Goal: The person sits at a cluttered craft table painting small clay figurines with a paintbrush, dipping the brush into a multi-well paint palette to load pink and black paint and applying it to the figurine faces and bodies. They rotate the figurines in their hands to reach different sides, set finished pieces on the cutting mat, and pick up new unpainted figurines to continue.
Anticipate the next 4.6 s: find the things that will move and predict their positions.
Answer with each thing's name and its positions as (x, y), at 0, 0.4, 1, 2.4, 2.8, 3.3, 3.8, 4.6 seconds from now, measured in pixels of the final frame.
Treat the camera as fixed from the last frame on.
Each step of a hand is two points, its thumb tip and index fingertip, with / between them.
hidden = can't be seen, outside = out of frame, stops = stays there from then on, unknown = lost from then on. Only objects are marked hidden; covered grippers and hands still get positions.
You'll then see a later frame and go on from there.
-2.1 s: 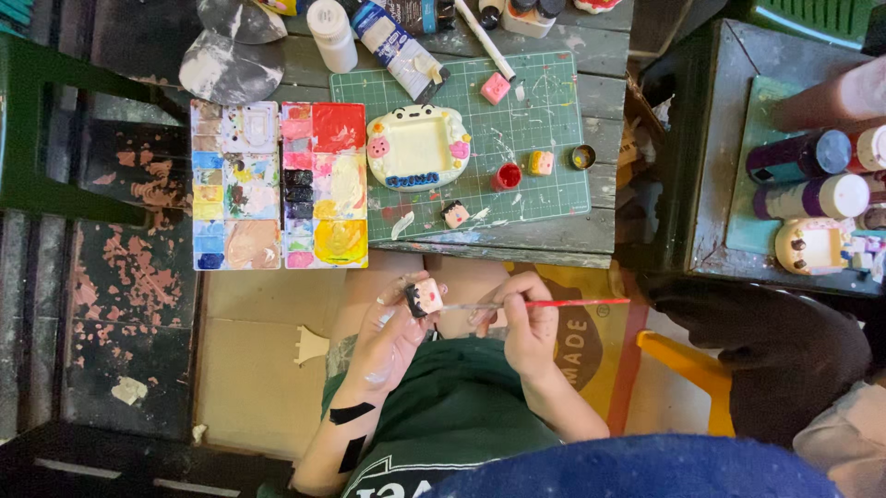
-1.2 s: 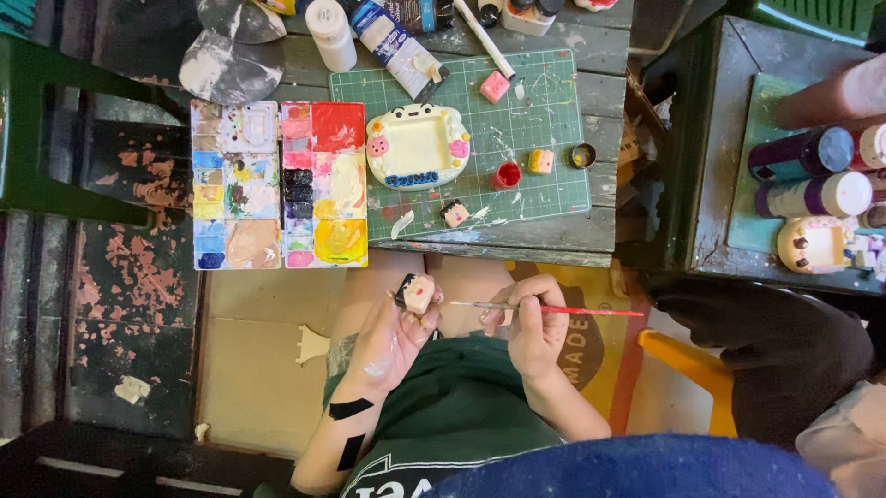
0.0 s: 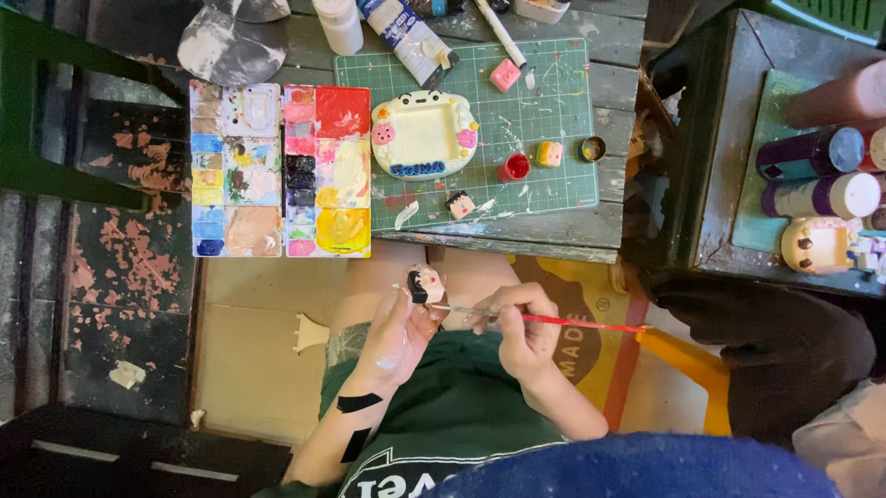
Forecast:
thin red-handled paintbrush: (540, 318) (545, 302) (537, 348) (528, 342) stops
right hand: (507, 305)/(500, 308) (520, 287)/(511, 290) (498, 323)/(496, 317) stops

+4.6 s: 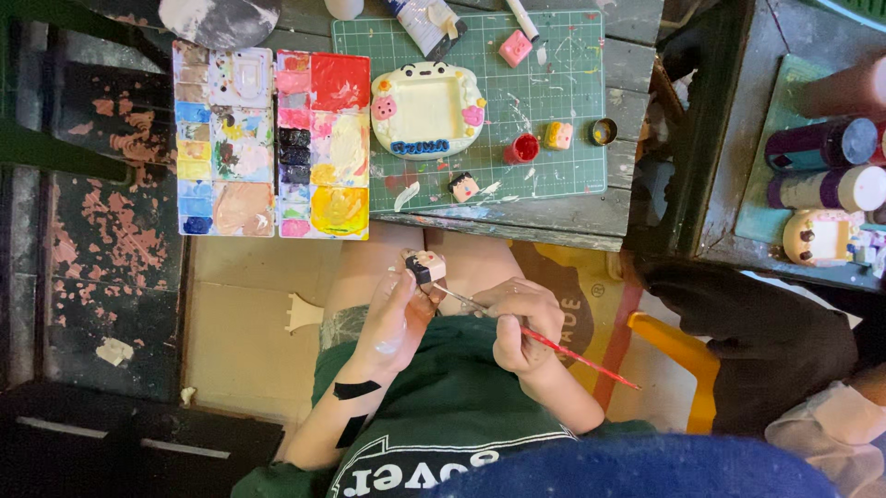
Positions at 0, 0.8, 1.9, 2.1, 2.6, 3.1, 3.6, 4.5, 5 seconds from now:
thin red-handled paintbrush: (537, 336) (541, 330) (545, 282) (544, 282) (546, 284) (551, 283) (546, 277) (597, 255) (602, 255)
black-haired clay head with red mouth: (425, 267) (424, 267) (433, 276) (433, 276) (431, 274) (430, 273) (431, 275) (433, 286) (436, 288)
left hand: (403, 274)/(430, 260) (404, 271)/(432, 260) (415, 280)/(437, 261) (414, 280)/(437, 263) (413, 280)/(437, 262) (412, 277)/(434, 262) (415, 281)/(439, 262) (430, 308)/(422, 244) (436, 315)/(423, 254)
right hand: (500, 309)/(497, 308) (510, 304)/(503, 304) (526, 269)/(511, 277) (531, 268)/(514, 275) (521, 269)/(509, 277) (536, 268)/(521, 278) (529, 262)/(513, 272) (597, 238)/(579, 244) (601, 238)/(584, 241)

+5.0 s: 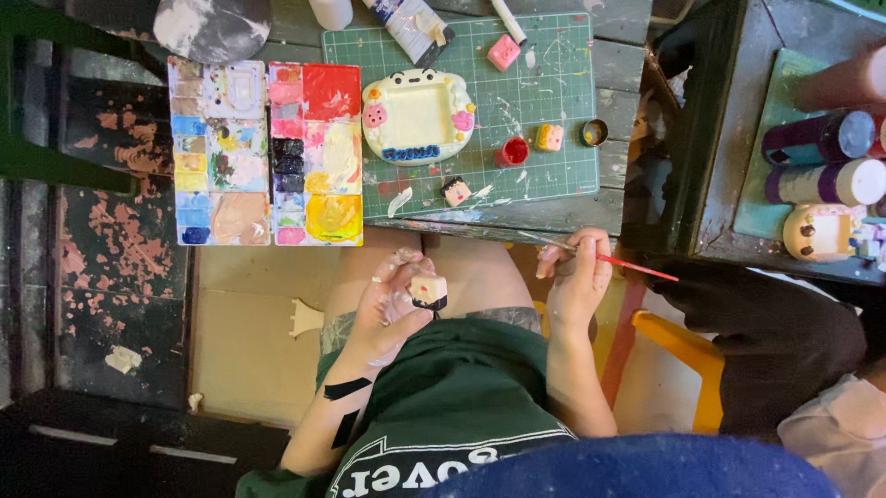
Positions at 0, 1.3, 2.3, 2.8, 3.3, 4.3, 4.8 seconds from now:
thin red-handled paintbrush: (592, 256) (650, 233) (654, 233) (646, 232) stops
black-haired clay head with red mouth: (429, 292) (566, 81) stops
yellow-haired clay head: (548, 137) (548, 137) (513, 134) (407, 252) (391, 276) (420, 170) (527, 105)
left hand: (427, 319)/(414, 259) (561, 109)/(567, 85) (523, 145)/(531, 93) (400, 278)/(380, 242) (377, 309)/(350, 265) (424, 177)/(408, 142) (534, 105)/(550, 74)
right hand: (590, 239)/(574, 243) (619, 203)/(633, 200) stops

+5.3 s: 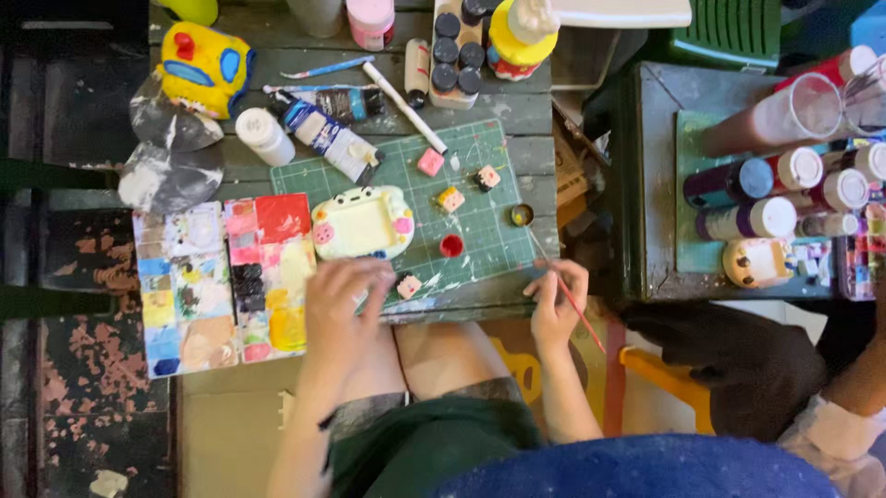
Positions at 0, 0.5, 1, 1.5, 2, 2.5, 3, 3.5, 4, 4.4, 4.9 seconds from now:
thin red-handled paintbrush: (568, 292) (574, 308) (565, 309) (564, 292) (555, 269) (550, 268) hidden hidden hidden (269, 315) (253, 308)
left hand: (386, 284)/(383, 277) (359, 353)/(356, 347) (378, 337)/(366, 339) (366, 304)/(363, 297) (366, 300)/(363, 291) (366, 305)/(361, 296) (361, 309)/(350, 300) (354, 309)/(339, 294) (358, 338)/(344, 325) (266, 393)/(244, 386) (269, 388)/(244, 377)
right hand: (550, 274)/(556, 265) (551, 287)/(549, 291) (542, 292)/(542, 293) (558, 273)/(549, 265) (541, 253)/(543, 252) (535, 254)/(536, 253) outside unknown

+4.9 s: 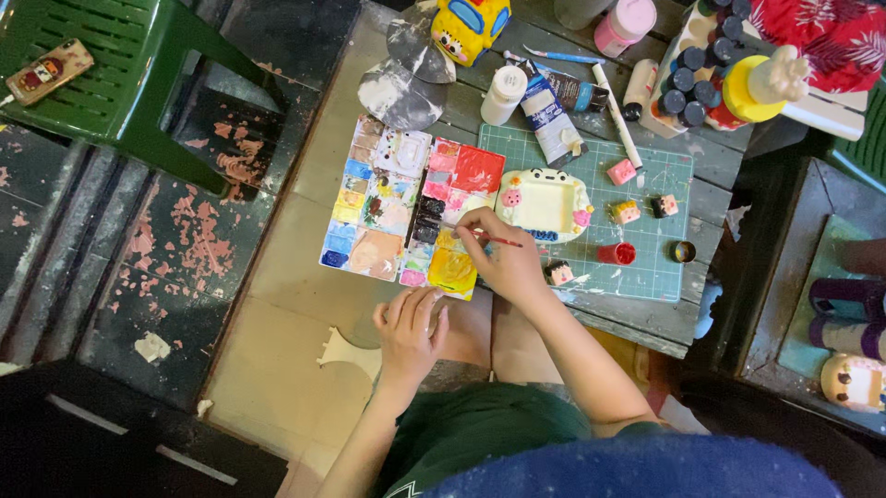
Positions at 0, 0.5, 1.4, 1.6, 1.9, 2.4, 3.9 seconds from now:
thin red-handled paintbrush: (479, 235) (484, 232) (478, 274) (477, 270) (503, 249) (503, 233) (636, 342)
left hand: (443, 310)/(435, 292) (445, 308)/(436, 290) (444, 307)/(435, 289) (444, 307)/(434, 290) (446, 306)/(435, 289) (446, 305)/(436, 288) (572, 289)/(564, 257)
right hand: (462, 231)/(468, 225) (475, 231)/(483, 227) (485, 282)/(468, 264) (496, 284)/(473, 264) (486, 249)/(485, 235) (488, 229)/(490, 224) (606, 306)/(615, 302)

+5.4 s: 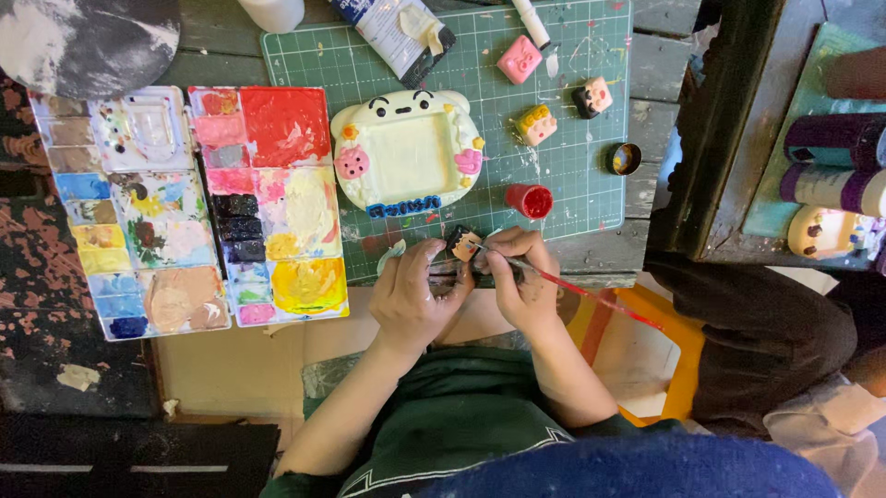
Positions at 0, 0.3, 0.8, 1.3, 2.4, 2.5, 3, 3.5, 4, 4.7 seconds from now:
thin red-handled paintbrush: (565, 285) (562, 288) (561, 285) (560, 287) (558, 286) (559, 286) (561, 286) (561, 287) (589, 295) (663, 336)
clay head with spiky black hair: (464, 243) (463, 243) (464, 243) (463, 242) (463, 243) (464, 243) (465, 243) (464, 244) (464, 244) (473, 264)
left hand: (462, 261)/(432, 239) (461, 261)/(431, 239) (458, 259)/(431, 237) (461, 258)/(429, 238) (460, 260)/(429, 239) (460, 260)/(430, 238) (461, 261)/(430, 238) (460, 262)/(432, 239) (459, 261)/(432, 238) (475, 281)/(445, 257)
right hand: (494, 253)/(501, 252) (493, 252)/(500, 254) (491, 251)/(497, 253) (491, 252)/(495, 254) (490, 251)/(494, 252) (490, 252)/(494, 252) (490, 252)/(495, 253) (491, 252)/(495, 252) (538, 252)/(545, 248) (621, 269)/(626, 268)

